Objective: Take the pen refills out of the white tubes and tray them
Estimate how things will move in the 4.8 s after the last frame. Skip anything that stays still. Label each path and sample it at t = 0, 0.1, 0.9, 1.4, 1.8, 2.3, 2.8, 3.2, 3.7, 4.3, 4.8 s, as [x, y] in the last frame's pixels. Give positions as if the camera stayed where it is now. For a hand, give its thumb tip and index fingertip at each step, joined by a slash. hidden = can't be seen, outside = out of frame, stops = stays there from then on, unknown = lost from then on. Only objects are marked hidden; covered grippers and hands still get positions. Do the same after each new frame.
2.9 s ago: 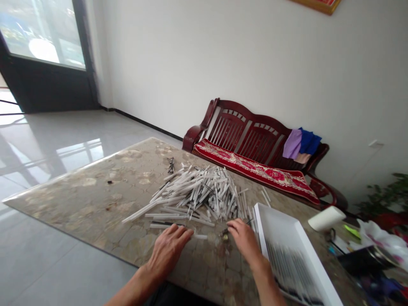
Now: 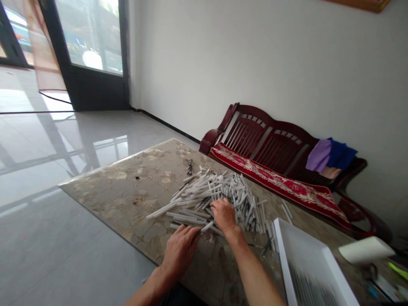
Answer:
white tube with pen refill: [205, 229] [205, 228] [206, 231] [207, 233] [209, 237] [209, 235] [209, 235] [210, 236] [211, 237] [212, 243] [214, 246]
left hand: [200, 233]/[202, 234] [199, 233]/[202, 233] [200, 235]/[203, 233] [201, 237]/[204, 235] [202, 241]/[206, 239] [202, 239]/[206, 237] [202, 240]/[206, 238] [203, 240]/[207, 239] [202, 240]/[207, 239] [203, 243]/[206, 247] [205, 246]/[207, 250]
right hand: [212, 208]/[210, 207] [209, 206]/[207, 206] [219, 219]/[218, 219] [217, 225]/[217, 224] [220, 230]/[219, 229] [218, 233]/[218, 231] [222, 232]/[222, 229] [220, 233]/[220, 230] [220, 234]/[220, 231] [222, 237]/[222, 252] [223, 244]/[221, 255]

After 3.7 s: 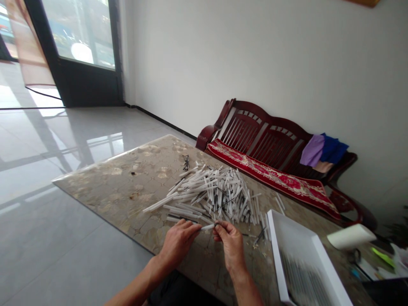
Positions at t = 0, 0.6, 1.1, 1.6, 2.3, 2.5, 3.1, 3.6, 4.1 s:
white tube with pen refill: [206, 228] [207, 234] [209, 236] [211, 241] [210, 241] [210, 243] [191, 221] [196, 224] [199, 228]
short translucent white tube: hidden hidden hidden hidden hidden hidden [239, 219] [218, 229] [214, 233]
left hand: [198, 231]/[202, 230] [199, 234]/[202, 237] [200, 237]/[203, 240] [203, 241]/[204, 244] [203, 241]/[203, 245] [202, 242]/[203, 247] [193, 219]/[190, 219] [199, 223]/[196, 223] [203, 228]/[199, 227]
right hand: [215, 224]/[215, 222] [217, 227]/[216, 241] [218, 234]/[216, 245] [220, 239]/[218, 248] [218, 238]/[217, 249] [218, 237]/[216, 254] [234, 214]/[234, 213] [222, 230]/[216, 228] [220, 235]/[213, 233]

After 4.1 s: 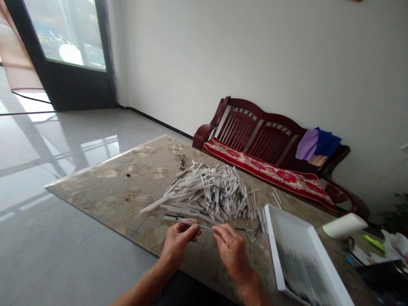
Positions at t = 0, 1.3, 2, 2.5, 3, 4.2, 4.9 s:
white tube with pen refill: [196, 225] [330, 273] hidden hidden hidden hidden hidden
left hand: [200, 224]/[196, 224] [189, 228]/[191, 227] [190, 229]/[191, 228] [190, 230]/[191, 229] [190, 230]/[193, 231] [196, 226]/[200, 224] [190, 223]/[196, 222]
right hand: [216, 231]/[210, 230] [346, 295]/[339, 294] [342, 269]/[340, 271] unknown

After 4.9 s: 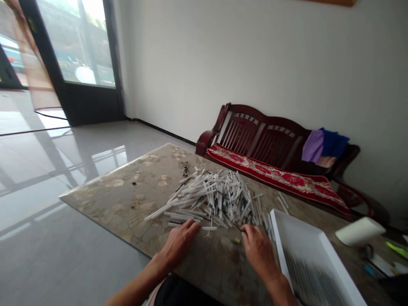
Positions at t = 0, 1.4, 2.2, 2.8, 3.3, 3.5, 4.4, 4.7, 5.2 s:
white tube with pen refill: [205, 228] [207, 234] [202, 225] [203, 225] [204, 227] [205, 226] [206, 231] [207, 235] [208, 237]
left hand: [194, 231]/[200, 229] [198, 234]/[201, 235] [195, 228]/[199, 228] [195, 228]/[199, 229] [196, 230]/[199, 231] [196, 230]/[199, 231] [197, 233]/[200, 235] [198, 237]/[201, 239] [198, 238]/[200, 242]
right hand: [246, 232]/[242, 233] [219, 210]/[212, 206] [208, 201]/[204, 201] [219, 218]/[217, 218] [216, 220]/[216, 220] [217, 221]/[217, 221] [219, 226]/[217, 228] [221, 229]/[219, 240] [221, 231]/[220, 246]

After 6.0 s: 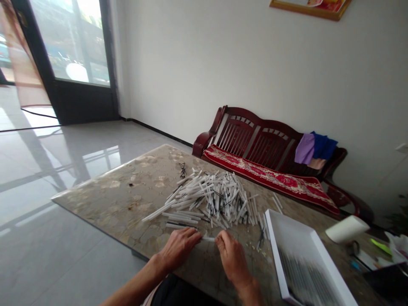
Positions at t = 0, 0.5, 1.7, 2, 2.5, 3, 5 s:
white tube with pen refill: [207, 239] [199, 227] [195, 226] [198, 226] [203, 228] [206, 232] hidden
short translucent white tube: hidden hidden [248, 217] [229, 228] [221, 233] [220, 238] hidden
left hand: [197, 239]/[198, 243] [197, 230]/[198, 234] [196, 223]/[195, 224] [200, 225]/[198, 225] [202, 227]/[199, 227] [208, 230]/[205, 232] [197, 240]/[197, 237]
right hand: [217, 234]/[216, 245] [230, 229]/[224, 240] [250, 223]/[247, 221] [236, 230]/[229, 226] [227, 236]/[221, 231] [225, 241]/[220, 237] unknown

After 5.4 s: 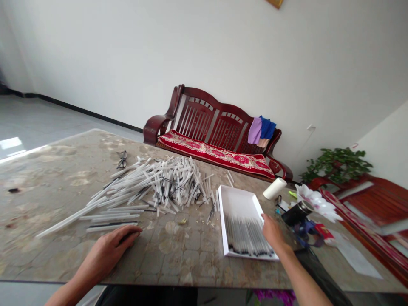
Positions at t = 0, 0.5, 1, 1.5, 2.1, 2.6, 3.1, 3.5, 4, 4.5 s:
thin dark pen refill: hidden hidden hidden [210, 199] [216, 204] [179, 217] [171, 229] [175, 237] [166, 249] [160, 249]
white tube: hidden hidden hidden hidden [147, 177] [148, 202] [146, 210] [142, 217] [137, 231] [151, 241]
left hand: [139, 235]/[141, 233] [141, 231]/[145, 231] [145, 229]/[150, 230] [154, 206]/[158, 208] [150, 183]/[155, 183] [150, 196]/[151, 200] [149, 204]/[144, 209] [148, 211]/[145, 215] [143, 224]/[138, 227] [154, 235]/[149, 240]
right hand: [268, 225]/[259, 217] [255, 221]/[250, 215] [204, 200]/[206, 199] [211, 205]/[211, 208] [215, 212]/[214, 213] [187, 230]/[184, 228] [180, 239]/[177, 237] [185, 245]/[180, 241] [177, 253]/[174, 255] [169, 248]/[161, 250]

